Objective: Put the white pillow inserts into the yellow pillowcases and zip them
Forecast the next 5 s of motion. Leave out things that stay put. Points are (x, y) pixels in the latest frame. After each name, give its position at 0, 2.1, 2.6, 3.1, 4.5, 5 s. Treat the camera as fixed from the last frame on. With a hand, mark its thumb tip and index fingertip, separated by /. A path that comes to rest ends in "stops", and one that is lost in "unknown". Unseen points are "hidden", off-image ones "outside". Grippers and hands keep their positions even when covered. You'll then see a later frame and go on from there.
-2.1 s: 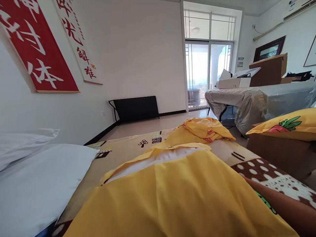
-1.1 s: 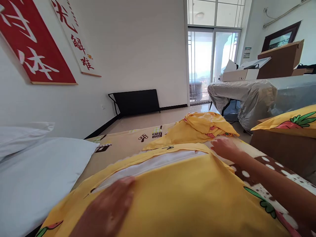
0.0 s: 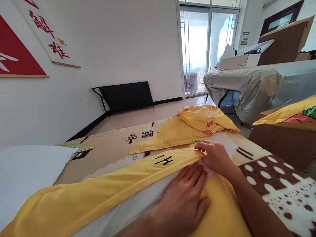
yellow pillowcase with carrot print: (133, 194) (145, 181) (142, 177) (141, 178) (128, 182) (132, 181)
white pillow insert: (133, 209) hidden (136, 197) (134, 199) hidden hidden
right hand: (205, 154)/(196, 152) (205, 151)/(195, 144) (205, 149)/(196, 145) (205, 149)/(196, 144) (204, 152)/(194, 148) (206, 153)/(197, 147)

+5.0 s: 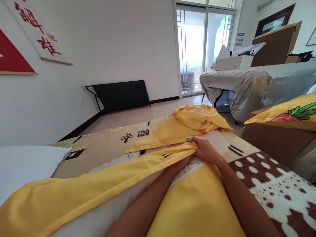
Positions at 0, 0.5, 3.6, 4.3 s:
yellow pillowcase with carrot print: (126, 178) (133, 176) (125, 179) (122, 186)
white pillow insert: hidden (118, 205) hidden (120, 211)
right hand: (198, 150)/(190, 145) (197, 148)/(190, 146) (188, 150)/(183, 147) (192, 139)/(191, 136)

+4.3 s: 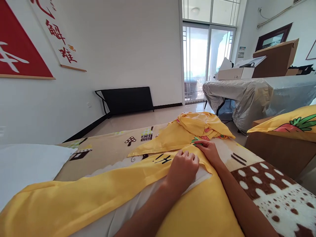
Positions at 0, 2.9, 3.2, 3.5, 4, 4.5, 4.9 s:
yellow pillowcase with carrot print: (128, 188) (130, 198) (142, 198) (141, 187) (151, 214) outside outside
white pillow insert: (126, 212) outside outside outside outside hidden hidden
left hand: (192, 162)/(193, 165) (198, 105)/(182, 120) (193, 98)/(183, 110) (190, 93)/(174, 107) (227, 118)/(217, 124) (268, 130)/(250, 147) (273, 143)/(242, 125)
right hand: (196, 145)/(195, 142) (206, 160)/(197, 157) (192, 183)/(193, 181) (197, 165)/(200, 167) (212, 162)/(206, 153) (227, 171)/(214, 161) (223, 160)/(216, 151)

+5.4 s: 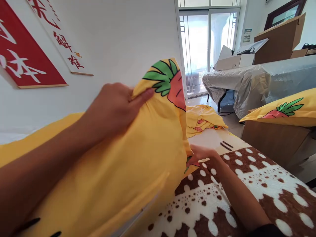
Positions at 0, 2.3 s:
yellow pillowcase with carrot print: (116, 174) (109, 161)
white pillow insert: (136, 219) (133, 187)
left hand: (154, 93)/(130, 110) (119, 161)/(123, 139)
right hand: (187, 170)/(178, 161) (161, 179)/(164, 177)

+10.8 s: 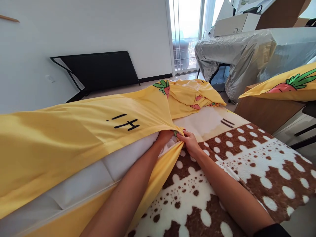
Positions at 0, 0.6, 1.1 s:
yellow pillowcase with carrot print: (99, 138) (77, 131) (99, 176)
white pillow insert: hidden (72, 160) outside
right hand: (177, 134)/(178, 137) (182, 132)/(181, 131) (185, 140)/(187, 138)

